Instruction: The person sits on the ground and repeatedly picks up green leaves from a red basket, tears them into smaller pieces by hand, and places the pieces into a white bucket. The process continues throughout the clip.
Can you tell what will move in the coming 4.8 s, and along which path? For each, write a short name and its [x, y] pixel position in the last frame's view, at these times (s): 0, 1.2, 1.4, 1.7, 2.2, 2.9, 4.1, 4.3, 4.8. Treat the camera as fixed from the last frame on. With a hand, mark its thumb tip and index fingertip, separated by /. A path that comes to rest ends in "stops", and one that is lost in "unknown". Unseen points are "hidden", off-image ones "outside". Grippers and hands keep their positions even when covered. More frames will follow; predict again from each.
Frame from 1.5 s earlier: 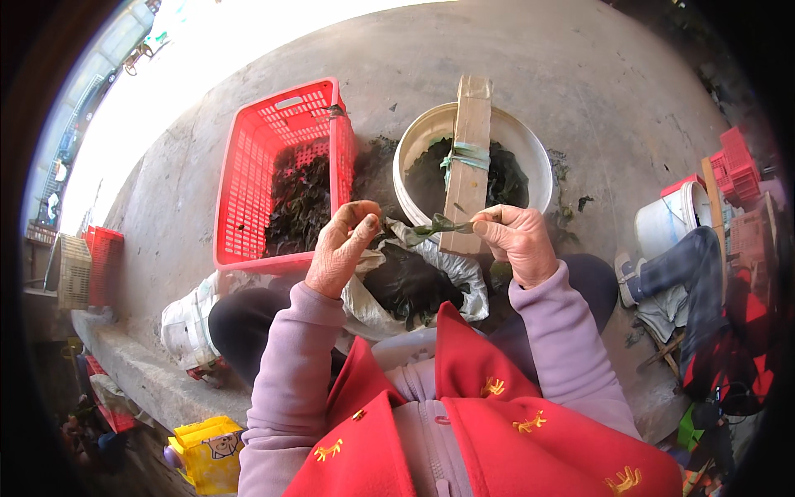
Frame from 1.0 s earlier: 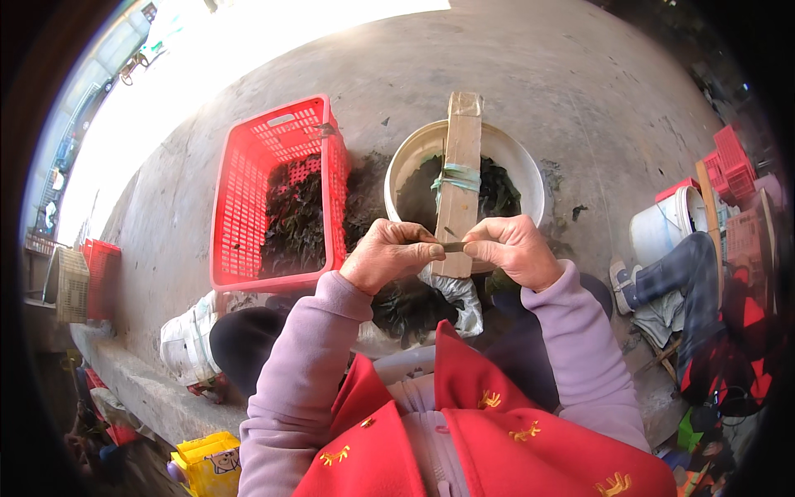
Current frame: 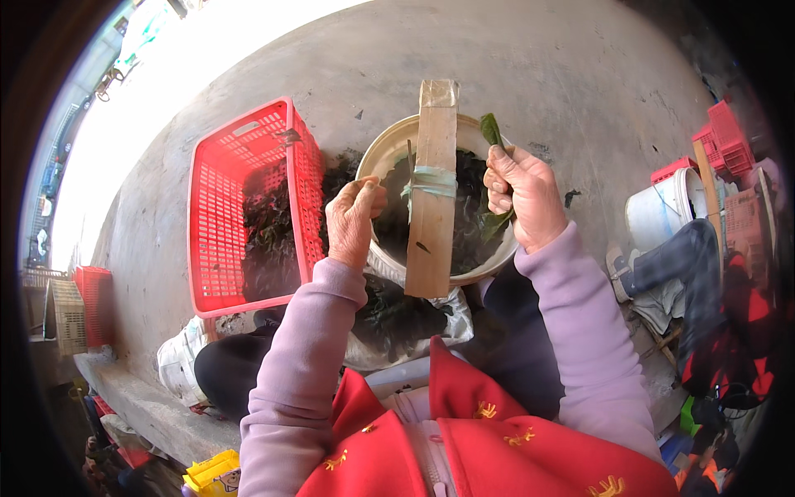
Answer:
dark green seaweed strip: [498, 174] [377, 263] [347, 271] [365, 272] [396, 284] [376, 288] [376, 313] [372, 328] [379, 315]
left hand: [373, 184]/[381, 185] [372, 285]/[365, 281] [358, 293]/[353, 291] [327, 282]/[383, 285] [344, 274]/[361, 277] [386, 313]/[389, 303] [375, 321]/[364, 283] [367, 333]/[359, 294] [363, 325]/[355, 322]
right hand: [497, 146]/[493, 169] [373, 244]/[364, 255] [366, 237]/[349, 247] [369, 261]/[348, 271] [418, 269]/[408, 271] [378, 297]/[372, 287] [381, 319]/[382, 321] [383, 328]/[380, 333] [394, 305]/[388, 315]

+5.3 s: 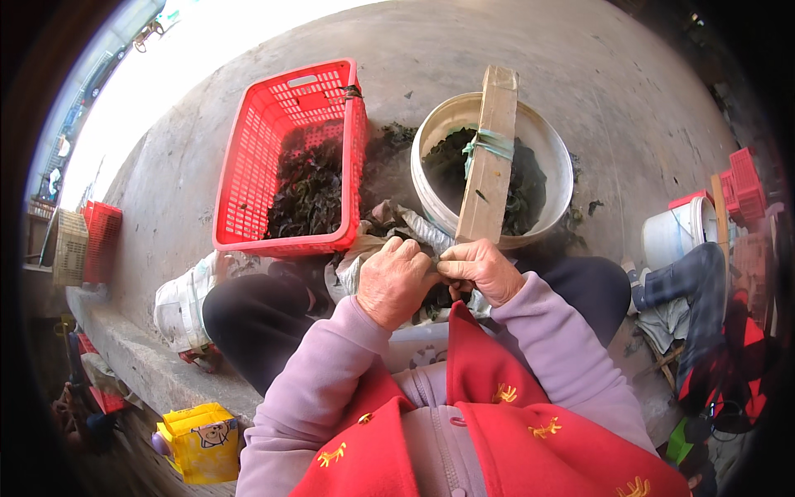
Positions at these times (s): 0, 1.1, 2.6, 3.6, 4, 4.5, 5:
dark green seaweed strip: [436, 263] [435, 260] [521, 229] hidden hidden hidden hidden
dark green seaweed strip: hidden hidden hidden hidden [301, 150] [282, 158] [283, 160]
left hand: [434, 276]/[425, 268] [424, 264]/[423, 268] [369, 202]/[385, 225] [354, 207]/[356, 204] [293, 137]/[304, 141] [258, 136]/[282, 141] [258, 158]/[268, 165]
right hand: [441, 266]/[443, 279] [447, 265]/[443, 250] [553, 232]/[542, 216] [551, 229]/[552, 247] [540, 217]/[545, 241] [295, 176]/[311, 168] [312, 158]/[311, 154]

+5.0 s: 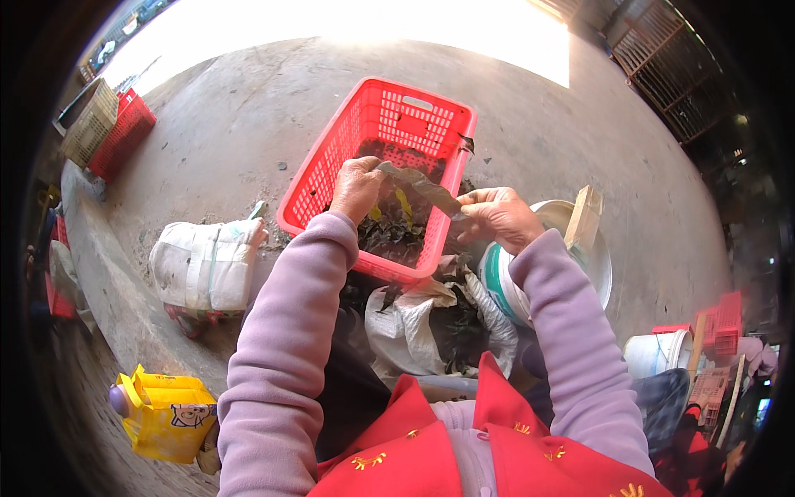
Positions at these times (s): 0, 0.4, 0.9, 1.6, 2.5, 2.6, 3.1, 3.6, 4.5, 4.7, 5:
dark green seaweed strip: [420, 185] [428, 177] [442, 177] [424, 186] [554, 300] [556, 299] [546, 317] [547, 316] [540, 315] [543, 301] [544, 296]
left hand: [385, 165]/[390, 176] [376, 191]/[372, 204] [373, 193]/[359, 163] [405, 184]/[423, 209] [543, 316]/[548, 312] [543, 311]/[549, 303] [536, 305]/[544, 296] [542, 315]/[540, 303] [530, 302]/[528, 301] [524, 295]/[523, 294] [528, 281]/[529, 283]
right hand: [462, 205]/[459, 200] [486, 168]/[469, 171] [459, 169]/[459, 176] [437, 185]/[434, 191] [562, 292]/[557, 293] [565, 294]/[560, 299] [562, 307]/[554, 314] [559, 317]/[554, 319] [553, 320]/[552, 320] [562, 309]/[562, 312] [561, 312]/[560, 312]

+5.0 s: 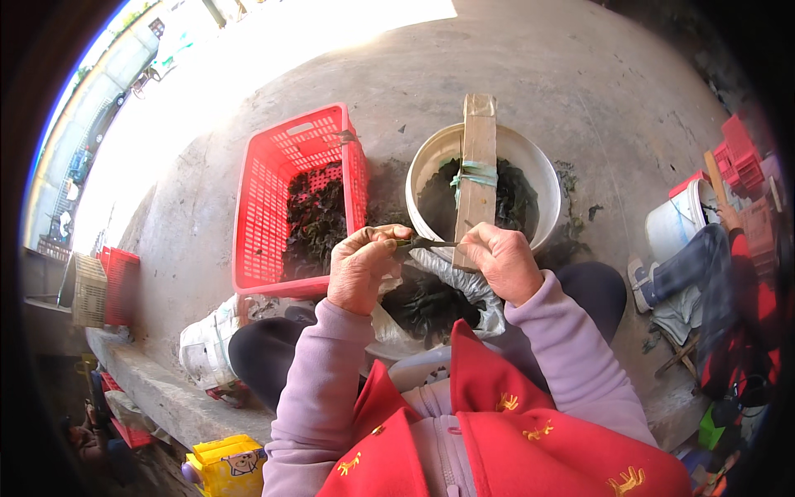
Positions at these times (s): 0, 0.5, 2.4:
dark green seaweed strip: [424, 244] [447, 189] hidden
left hand: [388, 241]/[386, 243] [430, 195]/[427, 186] [190, 269]/[200, 262]
right hand: [466, 246]/[468, 247] [487, 183]/[490, 187] [345, 269]/[353, 256]

